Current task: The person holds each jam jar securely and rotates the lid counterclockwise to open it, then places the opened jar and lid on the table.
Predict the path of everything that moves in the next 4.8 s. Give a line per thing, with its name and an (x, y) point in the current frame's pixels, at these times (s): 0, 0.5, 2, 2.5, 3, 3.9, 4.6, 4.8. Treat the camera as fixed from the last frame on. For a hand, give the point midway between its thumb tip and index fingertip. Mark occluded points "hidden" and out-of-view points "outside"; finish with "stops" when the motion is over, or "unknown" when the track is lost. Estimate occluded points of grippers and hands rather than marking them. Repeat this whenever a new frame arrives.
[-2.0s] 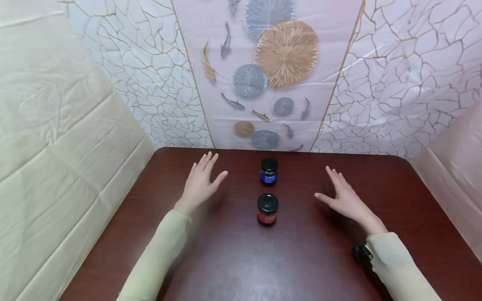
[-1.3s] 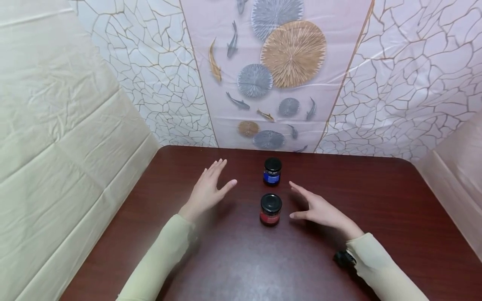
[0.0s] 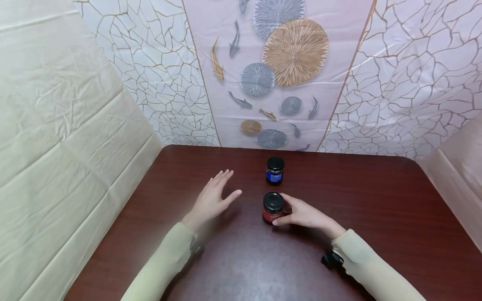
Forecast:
red-labeled jam jar with black lid: (273, 208) (273, 208) (281, 190) (293, 170) (301, 156) (293, 164) (294, 173) (294, 175)
right hand: (275, 209) (275, 209) (282, 191) (291, 169) (298, 157) (293, 166) (294, 170) (294, 173)

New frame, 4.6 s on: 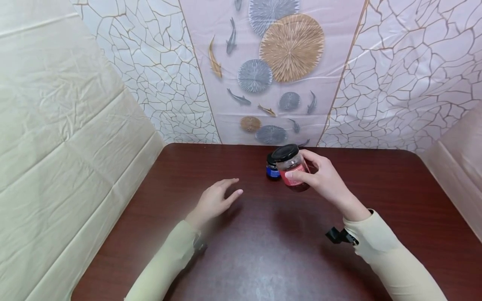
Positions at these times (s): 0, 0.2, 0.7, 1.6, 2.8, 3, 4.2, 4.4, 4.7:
red-labeled jam jar with black lid: (291, 167) (291, 170) (290, 174) (286, 182) (281, 192) (280, 192) (275, 203) stops
left hand: (245, 185) (247, 185) (252, 184) (267, 176) (276, 178) (278, 180) (285, 191) stops
right hand: (291, 165) (292, 167) (290, 172) (287, 183) (282, 193) (280, 193) (276, 205) stops

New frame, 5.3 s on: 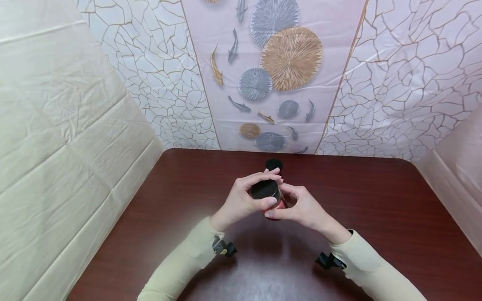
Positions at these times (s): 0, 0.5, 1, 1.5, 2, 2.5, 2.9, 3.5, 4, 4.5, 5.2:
red-labeled jam jar with black lid: (270, 199) (270, 193) (272, 187) (273, 184) (274, 207) (274, 204) (277, 194) (278, 193) (276, 197) (274, 201) (274, 201)
left hand: (282, 188) (283, 180) (282, 172) (282, 170) (281, 195) (282, 193) (284, 182) (283, 180) (281, 186) (284, 190) (278, 188)
right hand: (273, 205) (270, 197) (270, 185) (272, 184) (275, 209) (276, 207) (277, 198) (280, 195) (278, 199) (273, 203) (276, 204)

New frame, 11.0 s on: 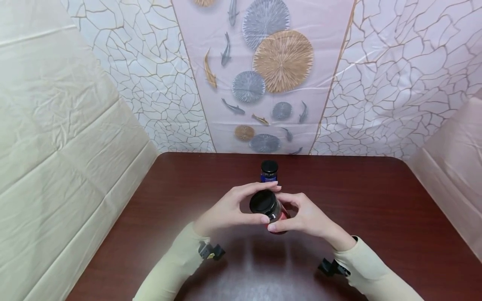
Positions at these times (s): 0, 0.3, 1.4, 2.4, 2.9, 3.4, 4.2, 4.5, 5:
right hand: (271, 215) (271, 215) (273, 211) (278, 207) (276, 212) (276, 214) (276, 214) (277, 212) (276, 209)

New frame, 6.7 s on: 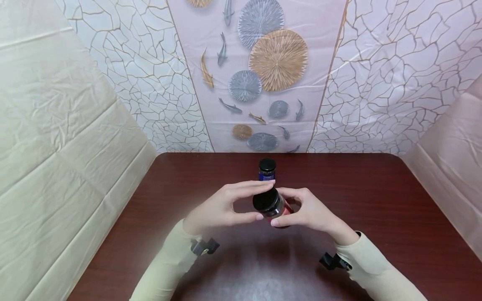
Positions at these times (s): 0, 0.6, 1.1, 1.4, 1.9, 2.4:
left hand: (272, 202) (272, 203) (275, 200) (278, 203) (280, 202) (276, 212)

